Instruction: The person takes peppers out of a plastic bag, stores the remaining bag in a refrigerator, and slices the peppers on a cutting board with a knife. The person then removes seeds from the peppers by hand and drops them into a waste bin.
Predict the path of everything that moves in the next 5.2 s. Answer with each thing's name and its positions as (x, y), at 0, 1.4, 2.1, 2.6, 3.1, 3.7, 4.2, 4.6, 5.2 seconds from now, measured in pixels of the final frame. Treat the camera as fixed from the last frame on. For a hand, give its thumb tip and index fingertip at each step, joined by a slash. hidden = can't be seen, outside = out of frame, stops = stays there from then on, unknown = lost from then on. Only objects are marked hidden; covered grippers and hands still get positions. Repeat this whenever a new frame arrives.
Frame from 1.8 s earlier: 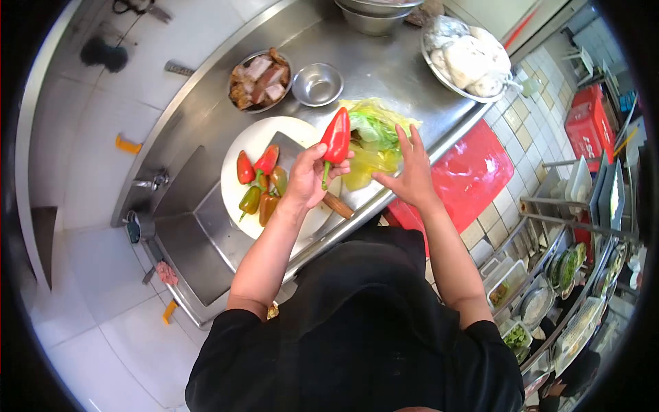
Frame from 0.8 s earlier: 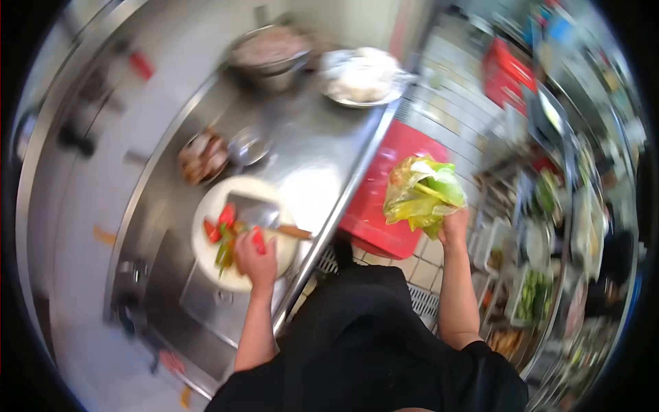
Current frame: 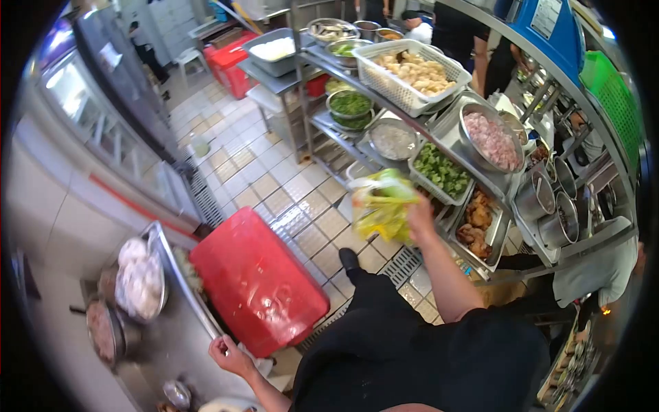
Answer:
yellow plastic bag: (384, 206) (243, 71) (198, 55) (200, 42) (202, 30) (176, 40) (161, 50) (150, 60) (154, 51)
left hand: (224, 335)/(223, 337) (199, 117)/(195, 117) (183, 118)/(180, 123) (176, 77)/(172, 79) (201, 34)/(199, 25) (178, 45)/(176, 45) (160, 53)/(159, 54) (148, 61)/(148, 63) (153, 50)/(151, 52)
right hand: (403, 193)/(397, 187) (252, 61)/(249, 61) (204, 51)/(202, 51) (205, 37)/(204, 38) (206, 31)/(206, 31) (177, 39)/(174, 39) (169, 36)/(168, 37) (156, 39)/(155, 40) (126, 38)/(125, 38)

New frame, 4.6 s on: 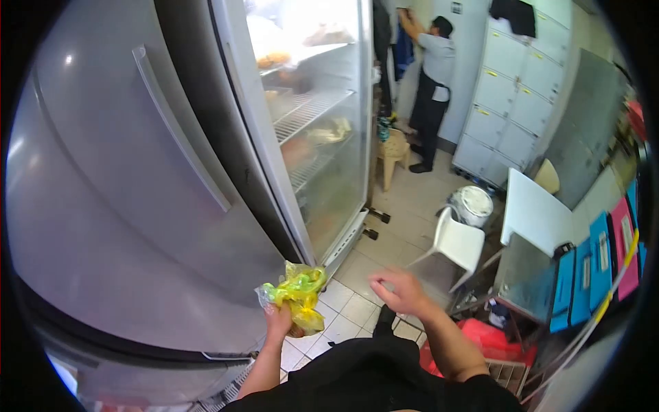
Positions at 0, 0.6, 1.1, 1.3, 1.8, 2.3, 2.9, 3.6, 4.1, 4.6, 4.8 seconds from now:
yellow plastic bag: (295, 297) (301, 325) (304, 297) (310, 233) (304, 24) (306, 40) (312, 36) stops
glass refrigerator door: (312, 129) (298, 109) (320, 96) (358, 75) (446, 70) (452, 73) (454, 77) (449, 80) (342, 100) (324, 121) (316, 115)
left hand: (285, 297)/(284, 293) (296, 327)/(291, 319) (301, 299)/(286, 295) (305, 226)/(287, 216) (296, 6)/(291, 7) (305, 17)/(292, 17) (322, 43)/(320, 39) (379, 156)/(370, 144) (345, 272)/(332, 270) (317, 389)/(304, 387) outside
right hand: (372, 283)/(367, 276) (251, 98)/(245, 96) (319, 110)/(316, 100) (400, 150)/(413, 128) (490, 145)/(502, 123) (493, 133)/(509, 119) (489, 138)/(506, 129) (463, 180)/(471, 149) (362, 173)/(356, 157) (286, 174)/(275, 150) (292, 194)/(287, 168)

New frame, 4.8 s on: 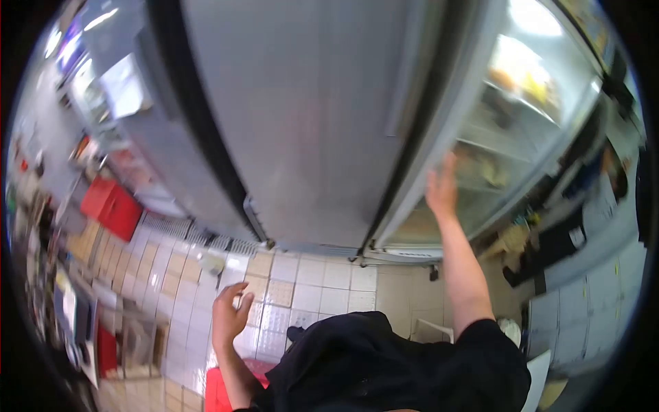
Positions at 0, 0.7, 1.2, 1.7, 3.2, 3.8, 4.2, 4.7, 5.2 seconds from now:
glass refrigerator door: (494, 144) (449, 188) hidden hidden hidden hidden hidden hidden hidden
left hand: (251, 293)/(245, 283) (199, 298)/(195, 292) (189, 352)/(192, 357) (215, 347)/(222, 351) (111, 275)/(116, 279) (86, 262)/(89, 266) (81, 262)/(84, 266) (83, 265)/(86, 267) (64, 252)/(66, 254)
right hand: (432, 172)/(446, 154) (346, 296)/(348, 296) (273, 247)/(277, 250) (143, 254)/(146, 256) (104, 214)/(104, 214) (98, 209)/(100, 210) (104, 205)/(105, 206) (84, 210)/(85, 211) (91, 211)/(90, 211)

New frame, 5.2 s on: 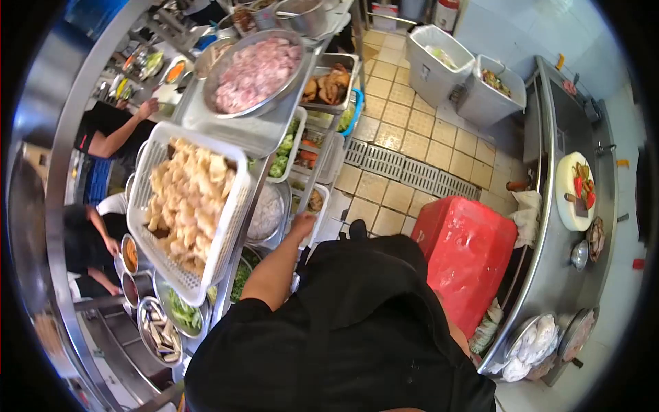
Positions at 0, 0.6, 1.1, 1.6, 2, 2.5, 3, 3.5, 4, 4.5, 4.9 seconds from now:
cleaver with wooden handle: (578, 205) (578, 205) (578, 205) (578, 205) (578, 205) (578, 213) (570, 206) (581, 216) (573, 190) (571, 192) (589, 177)
red pepper with curved stem: (590, 199) (590, 199) (590, 199) (590, 199) (590, 199) (590, 199) (590, 199) (593, 207) (574, 179) (566, 176) (584, 169)
left hand: (315, 216)/(314, 217) (339, 180)/(334, 183) (379, 134)/(376, 135) (449, 69)/(447, 70) (567, 130)/(568, 130) (575, 184)/(593, 188) (586, 190)/(598, 200) (595, 200)/(600, 207) (577, 175)/(579, 177) (572, 172)/(573, 181) (587, 168)/(593, 171)
right hand: (425, 285)/(424, 288) (442, 239)/(441, 239) (492, 172)/(490, 173) (497, 196)/(494, 198) (562, 185)/(563, 189) (572, 207)/(577, 212) (564, 200)/(568, 210) (579, 190)/(578, 199) (573, 180)/(570, 186) (569, 181)/(568, 187) (588, 170)/(587, 176)

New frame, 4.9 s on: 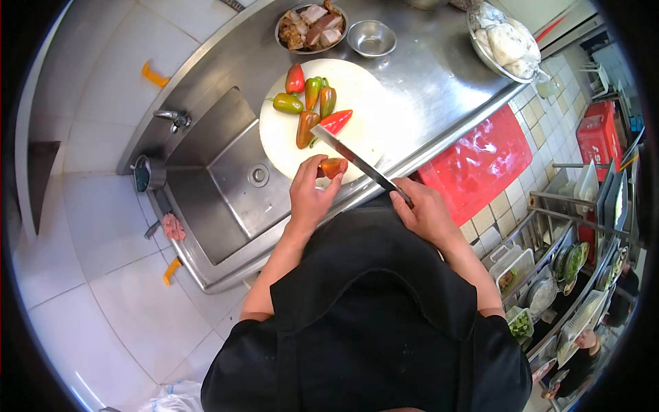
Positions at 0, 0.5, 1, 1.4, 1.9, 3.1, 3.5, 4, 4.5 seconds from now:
cleaver with wooden handle: (352, 157) (313, 174) (237, 249) (247, 327) (247, 300) (382, 158) (362, 157) (359, 157) (354, 154)
red pepper with curved stem: (333, 167) (318, 170) (231, 254) (246, 339) (238, 366) (352, 150) (352, 156) stops
left hand: (339, 172)/(324, 153) (325, 176)/(307, 161) (230, 259)/(214, 260) (242, 339)/(232, 349) (238, 371)/(231, 378) (346, 162)/(343, 149) stops
right hand: (394, 194)/(392, 182) (375, 200)/(367, 185) (269, 248)/(257, 242) (251, 313)/(244, 312) (246, 294)/(245, 289) (408, 192)/(410, 187) (392, 188)/(397, 186) (389, 186)/(395, 183) (386, 184)/(388, 179)

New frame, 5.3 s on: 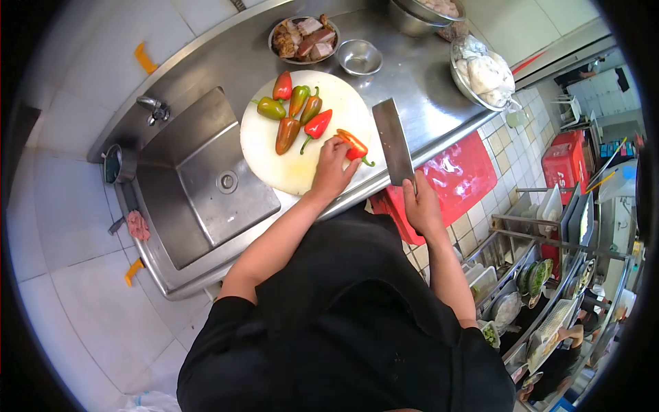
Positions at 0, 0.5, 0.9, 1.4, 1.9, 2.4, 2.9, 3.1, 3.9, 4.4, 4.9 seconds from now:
cleaver with wooden handle: (393, 142) (416, 169) (364, 163) (341, 152) (339, 150) (331, 148) (377, 135) (398, 134) (353, 158) (335, 152) (330, 150)
red pepper with long stem: (318, 125) (324, 119) (327, 152) (331, 155) (332, 155) (335, 155) (346, 150) (368, 139) (385, 132) stops
red pepper with curved stem: (352, 145) (385, 140) stops
long brownish pepper: (287, 135) (287, 135) (287, 135) (287, 135) (287, 135) (287, 135) (287, 135) (287, 135) (321, 155) stops
left hand: (358, 159)/(349, 144) (324, 123)/(318, 108) (321, 155)/(317, 141) (333, 164)/(327, 145) (336, 162)/(328, 144) (333, 164)/(328, 145) (344, 162)/(337, 143) (362, 154)/(360, 132) (315, 163)/(316, 146) (328, 164)/(320, 146) (327, 164)/(319, 147)
right hand: (406, 179)/(409, 179) (420, 200)/(421, 203) (386, 190)/(389, 188) (372, 184)/(378, 183) (369, 183)/(374, 182) (361, 180)/(363, 174) (389, 169)/(395, 171) (406, 169)/(410, 172) (377, 187)/(381, 184) (368, 179)/(374, 181) (363, 178)/(368, 177)

